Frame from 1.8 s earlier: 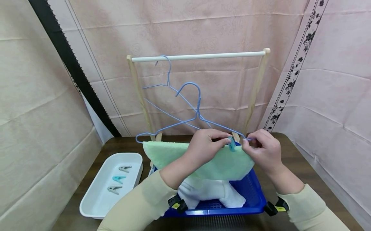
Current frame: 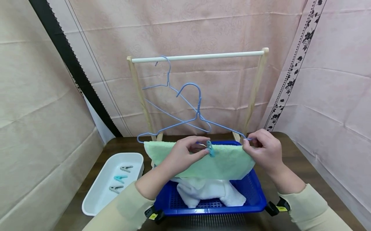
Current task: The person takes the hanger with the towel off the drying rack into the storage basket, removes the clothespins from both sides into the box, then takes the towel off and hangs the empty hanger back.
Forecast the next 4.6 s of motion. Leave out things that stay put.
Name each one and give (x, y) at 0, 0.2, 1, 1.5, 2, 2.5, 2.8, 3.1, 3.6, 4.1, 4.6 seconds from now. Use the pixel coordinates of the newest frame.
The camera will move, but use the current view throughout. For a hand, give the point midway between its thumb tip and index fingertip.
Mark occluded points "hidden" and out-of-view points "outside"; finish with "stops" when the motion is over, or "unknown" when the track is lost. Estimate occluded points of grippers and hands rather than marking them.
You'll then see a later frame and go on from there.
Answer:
teal clothespin: (210, 149) (207, 149) (186, 152) (171, 155) (158, 158) (149, 162) (140, 166) (131, 171) (121, 178) (117, 187) (116, 194)
left hand: (208, 146) (205, 146) (185, 150) (172, 155) (160, 158) (150, 162) (142, 166) (134, 170) (127, 177) (122, 187) (120, 197)

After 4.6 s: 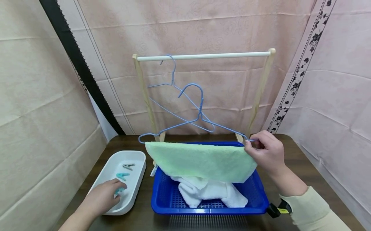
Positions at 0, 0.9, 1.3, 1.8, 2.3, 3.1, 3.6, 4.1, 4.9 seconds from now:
teal clothespin: (118, 191) (119, 198) (117, 199) (116, 199) (114, 199) stops
left hand: (122, 194) (119, 201) (117, 200) (117, 199) (114, 200) (119, 190) (128, 174) (138, 158) (148, 147)

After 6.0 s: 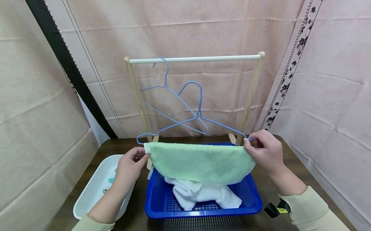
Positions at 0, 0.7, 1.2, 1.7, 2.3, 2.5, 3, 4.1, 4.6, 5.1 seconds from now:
left hand: (147, 153) (152, 157) (154, 161) (157, 165) (161, 170) (163, 173) (165, 178) (168, 183) (167, 185) (167, 188)

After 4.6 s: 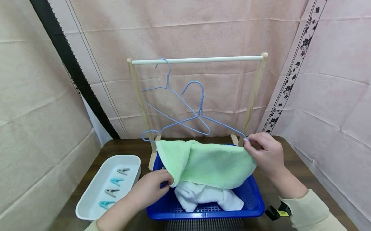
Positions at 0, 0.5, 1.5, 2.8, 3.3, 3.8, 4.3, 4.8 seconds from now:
left hand: (169, 186) (169, 189) (167, 188) (155, 152) (158, 149) (159, 154) (160, 160) (161, 165)

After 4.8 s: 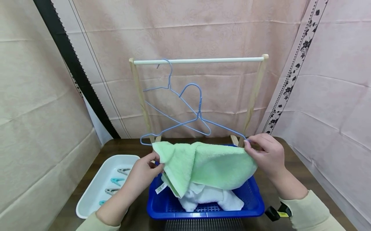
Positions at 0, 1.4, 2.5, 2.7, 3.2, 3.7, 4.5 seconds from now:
left hand: (162, 164) (168, 177) (168, 181) (167, 179) (162, 173) (160, 165) (171, 155)

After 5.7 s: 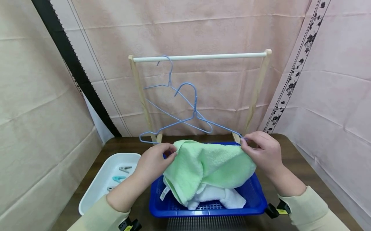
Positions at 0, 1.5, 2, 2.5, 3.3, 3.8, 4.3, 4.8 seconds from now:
left hand: (176, 153) (175, 170) (174, 174) (175, 174) (178, 172) (182, 161) (191, 156) (190, 157)

